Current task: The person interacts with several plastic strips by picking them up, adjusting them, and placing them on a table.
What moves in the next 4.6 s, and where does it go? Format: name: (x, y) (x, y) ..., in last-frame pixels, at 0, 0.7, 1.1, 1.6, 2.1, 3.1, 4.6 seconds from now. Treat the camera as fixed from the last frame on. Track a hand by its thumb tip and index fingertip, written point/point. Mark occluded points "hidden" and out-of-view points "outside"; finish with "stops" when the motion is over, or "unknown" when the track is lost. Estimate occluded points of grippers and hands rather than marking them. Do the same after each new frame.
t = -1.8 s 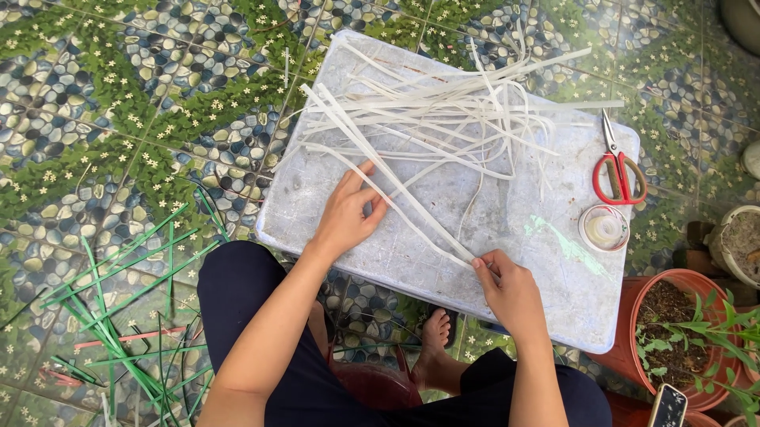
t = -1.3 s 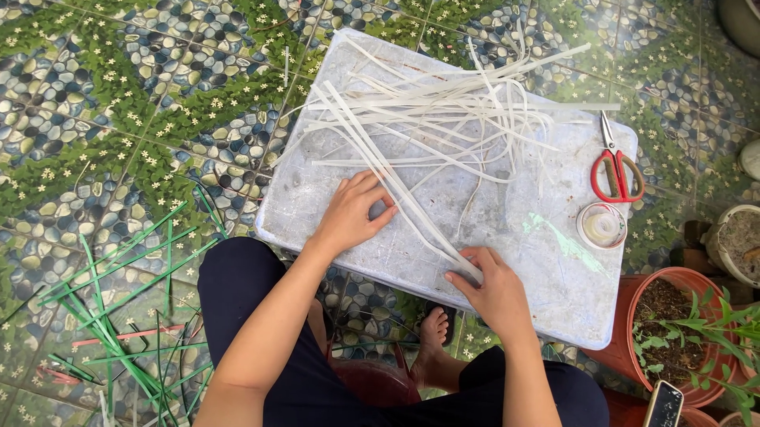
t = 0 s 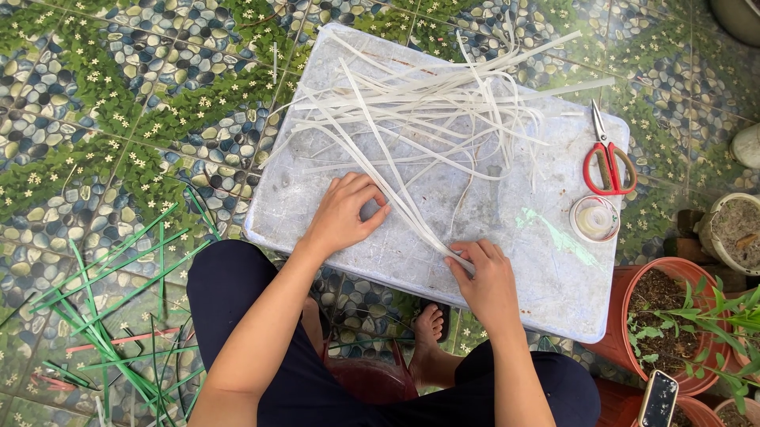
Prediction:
white plastic strip: (386, 160) (389, 162) (391, 160) (394, 165) (394, 165) (397, 178) (427, 178)
long white plastic strip: (368, 172) (371, 171) (369, 169) (370, 167) (373, 172) (376, 171) (402, 181)
right hand: (449, 262)/(453, 252) (457, 265)/(460, 251) (456, 266)/(462, 251) (450, 269)/(452, 254) (445, 267)/(450, 252) (406, 267)/(418, 234) (412, 255)/(433, 220)

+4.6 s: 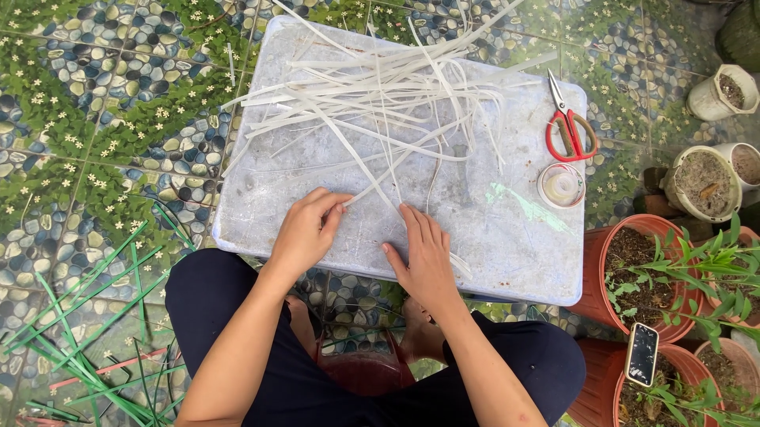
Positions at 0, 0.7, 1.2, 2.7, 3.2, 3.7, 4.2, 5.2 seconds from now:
white plastic strip: hidden hidden hidden (376, 167) (363, 165) (333, 174) (317, 178) (324, 185)
white plastic strip: (389, 166) (388, 168) (394, 145) (391, 168) (412, 180) stops
long white plastic strip: (366, 172) (366, 174) (379, 159) (432, 179) stops
thin translucent plastic strip: (404, 155) (406, 153) (406, 153) (362, 173) stops
left hand: (340, 205)/(355, 198) (346, 206)/(341, 232) (360, 210)/(352, 238) (323, 200)/(316, 176) (310, 192)/(284, 155) (274, 180)/(240, 163) (173, 205)/(189, 200) (255, 181)/(256, 187)
right hand: (385, 245)/(402, 207) (424, 228)/(404, 211) (391, 226)/(388, 214) (412, 224)/(410, 216) (408, 219)/(419, 198) (407, 222)/(420, 196) (407, 223)/(426, 186) (470, 354)/(465, 266)

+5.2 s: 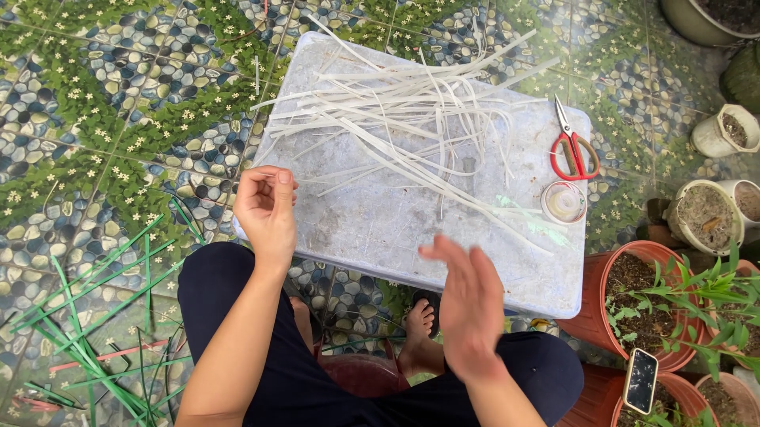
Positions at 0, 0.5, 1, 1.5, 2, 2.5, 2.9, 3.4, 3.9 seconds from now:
white plastic strip: (344, 180) (349, 183) (354, 185) (353, 186) (351, 190) (327, 197) (308, 317) (297, 208) (274, 168)
left hand: (283, 171)/(283, 177) (290, 169)/(288, 175) (293, 168)/(292, 175) (288, 170)/(288, 171) (299, 171)/(301, 179) (277, 178)/(300, 195) (192, 170)/(231, 189) (190, 169)/(226, 177) (298, 182)/(309, 182)
right hand: (474, 331)/(473, 252) outside/(460, 421) unknown

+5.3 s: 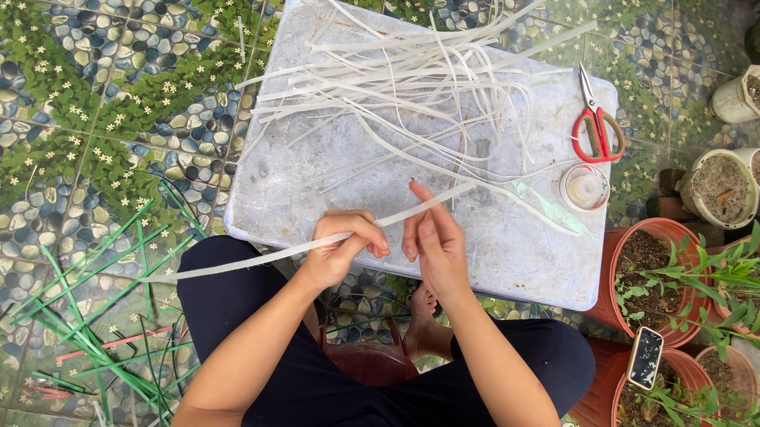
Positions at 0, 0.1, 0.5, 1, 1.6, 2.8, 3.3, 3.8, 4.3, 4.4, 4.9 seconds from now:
white plastic strip: (315, 244) (301, 253) (282, 290) (293, 295) (330, 282) (410, 327) (475, 376) (462, 368) (458, 358) stops
thin translucent plastic strip: (386, 158) (386, 158) (386, 158) (386, 158) (386, 158) (386, 158) (386, 165) (362, 190) (361, 215) stops
left hand: (382, 231)/(388, 252) (378, 229)/(389, 235) (386, 222)/(396, 228) (386, 219)/(396, 223) (369, 208)/(381, 237) (399, 327)/(411, 335) (331, 202)/(321, 175) (311, 221)/(319, 228) (293, 208)/(275, 189) (323, 224)/(321, 208) (420, 193)/(432, 192)
right hand: (423, 223)/(409, 193) (423, 225)/(418, 196) (390, 238)/(380, 231) (392, 253)/(387, 221) (373, 303)/(368, 300) (492, 326)/(465, 304) (565, 350)/(555, 330) (560, 348)/(555, 336) (554, 345)/(550, 334) (552, 345)/(547, 333) (545, 337)/(538, 326)

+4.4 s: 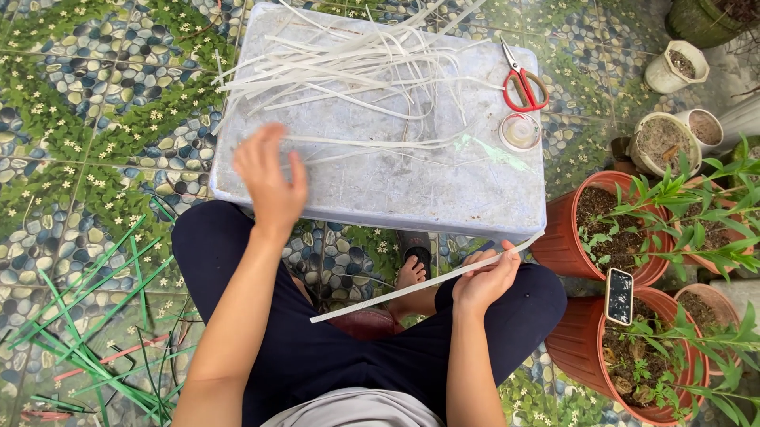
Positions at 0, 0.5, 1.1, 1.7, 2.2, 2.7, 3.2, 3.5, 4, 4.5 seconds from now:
white plastic strip: (430, 282) (430, 281) (413, 276) (416, 276) (412, 258) (395, 154) (395, 159) (395, 160) (386, 153) (394, 163)
white plastic strip: (368, 144) (383, 136) (421, 243) (401, 277) (406, 260) (390, 154) (390, 159) (391, 159) (381, 153) (398, 157)
long white plastic strip: (404, 146) (404, 146) (404, 146) (404, 146) (404, 146) (404, 146) (404, 139) (409, 152) (428, 144) (496, 134)
left hand: (294, 156)/(290, 136) (380, 146)/(390, 142) (407, 255)/(407, 255) (385, 290)/(389, 292) (381, 271)/(381, 280) (360, 166)/(358, 154) (359, 160)/(360, 162) (367, 164)/(365, 161) (356, 150)/(361, 150) (357, 154)/(355, 159)
right hand: (509, 255)/(504, 247) (503, 248)/(496, 241) (479, 243)/(473, 233) (477, 239)/(470, 230) (483, 237)/(478, 227) (473, 161)/(459, 174) (419, 143)/(420, 124) (421, 148)/(418, 139) (438, 138)/(430, 132) (464, 133)/(458, 131)

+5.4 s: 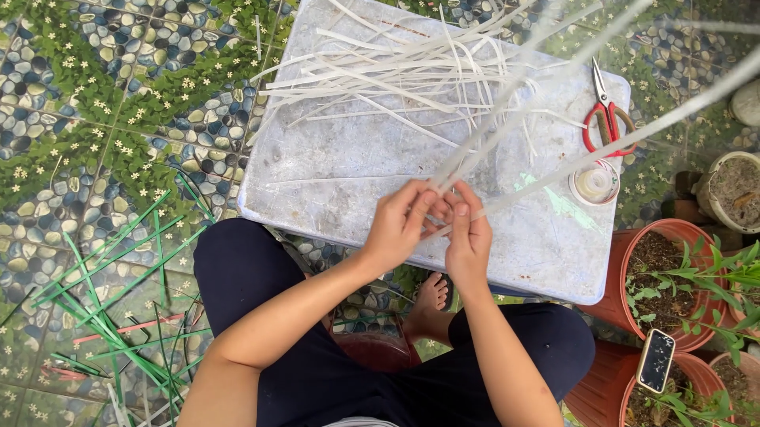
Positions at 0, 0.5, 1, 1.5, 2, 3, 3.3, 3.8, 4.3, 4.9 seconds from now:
white plastic strip: (481, 128) (383, 116) (389, 126) stops
white plastic strip: (517, 119) (505, 114) (418, 92) (578, 126) (434, 103) (454, 101) (400, 107) (439, 104) (481, 101) (514, 106)
long white plastic strip: (606, 151) (528, 138) (597, 170) (591, 212) (603, 261) (599, 212) (594, 228) (599, 258) (592, 222) (548, 116)
left hand: (431, 190)/(440, 200) (371, 141)/(382, 139) (434, 213)/(431, 218) (415, 215)/(423, 206) (429, 217)/(435, 220) (420, 212)/(434, 208) (418, 208)/(431, 204) (415, 211)/(432, 211) (422, 219)/(429, 200) (440, 235)/(438, 232)
right hand: (467, 206)/(455, 180) (509, 202)/(489, 193) (450, 218)/(436, 199) (545, 202)/(523, 192) (445, 222)/(430, 205) (444, 219)/(443, 198) (457, 217)/(454, 199) (435, 226)/(439, 212) (470, 210)/(466, 207) (459, 212)/(462, 210)

